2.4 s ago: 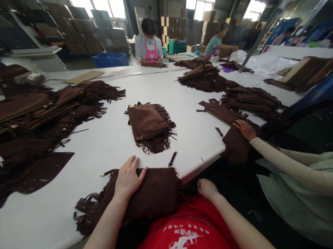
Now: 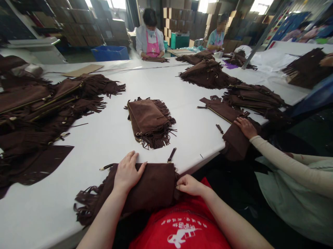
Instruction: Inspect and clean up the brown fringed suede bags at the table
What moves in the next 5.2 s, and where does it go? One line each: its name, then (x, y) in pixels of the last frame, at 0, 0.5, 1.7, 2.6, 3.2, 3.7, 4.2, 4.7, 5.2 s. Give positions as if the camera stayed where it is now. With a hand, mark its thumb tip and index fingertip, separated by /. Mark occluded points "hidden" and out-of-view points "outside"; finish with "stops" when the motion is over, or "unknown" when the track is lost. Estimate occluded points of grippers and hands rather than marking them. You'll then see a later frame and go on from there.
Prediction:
brown fringed suede bag: (144, 187) (143, 187) (144, 187) (144, 189) (146, 186) (160, 180) (164, 169) (169, 165) (169, 161)
right hand: (179, 189)/(184, 192) (184, 194)/(185, 196) (180, 193)/(178, 198) (195, 200)/(196, 203) unknown

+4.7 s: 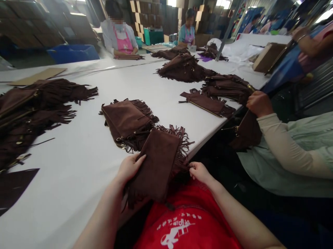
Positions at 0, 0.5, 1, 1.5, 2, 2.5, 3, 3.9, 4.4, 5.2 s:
brown fringed suede bag: (157, 165) (156, 160) (157, 160) (158, 160) (160, 160) (157, 160) (158, 160) (158, 160) (165, 150) (167, 150)
left hand: (145, 155)/(147, 155) (144, 153)/(144, 154) (144, 153)/(143, 154) (145, 154)/(144, 155) (146, 154)/(145, 155) (144, 153)/(144, 156) (144, 154)/(144, 156) (144, 152)/(144, 154) (152, 146)/(153, 151) (153, 147)/(153, 150)
right hand: (190, 170)/(187, 170) (172, 178)/(170, 178) (172, 176)/(178, 178) (185, 179)/(184, 180) (184, 173)/(185, 172) (171, 181)/(166, 179) (182, 183)/(179, 183) (183, 182)/(180, 183) (182, 177)/(176, 169) (191, 176)/(189, 174)

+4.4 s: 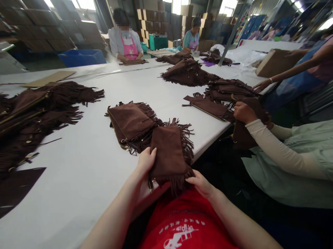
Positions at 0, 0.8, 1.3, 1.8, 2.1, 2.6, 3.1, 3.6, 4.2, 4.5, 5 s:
left hand: (155, 149)/(156, 153) (156, 150)/(156, 153) (156, 150)/(156, 152) (157, 150)/(156, 153) (157, 150)/(156, 154) (161, 153)/(162, 155) stops
right hand: (186, 181)/(179, 172) (194, 180)/(192, 178) (187, 177)/(186, 180) (193, 178)/(189, 181) (199, 184)/(194, 183) (181, 178)/(180, 179) (188, 187)/(185, 184) (180, 182)/(178, 183) (175, 183)/(173, 174) (173, 182)/(171, 175) (171, 181)/(169, 178)

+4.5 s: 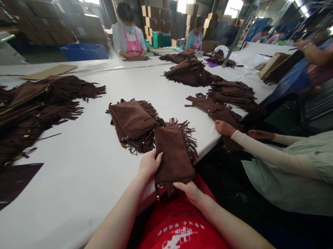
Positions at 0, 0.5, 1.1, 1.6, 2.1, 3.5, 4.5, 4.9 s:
right hand: (174, 183)/(172, 176) (171, 182)/(170, 179) (181, 193)/(181, 197) (176, 191)/(173, 183) (169, 184)/(168, 181) (165, 185)/(164, 181) (181, 185)/(179, 172) (182, 197)/(181, 196)

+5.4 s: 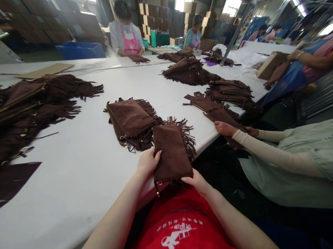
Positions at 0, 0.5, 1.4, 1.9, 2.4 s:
right hand: (183, 179)/(180, 167) (176, 192)/(176, 192) (186, 181)/(184, 181) (190, 178)/(186, 173) (189, 182)/(188, 183)

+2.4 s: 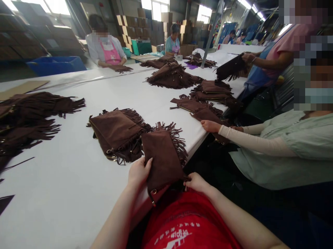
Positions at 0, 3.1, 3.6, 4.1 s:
brown fringed suede bag: (163, 160) (130, 117) stops
brown fringed suede bag: outside outside (2, 198) (94, 194)
left hand: (151, 158)/(149, 163) outside outside outside

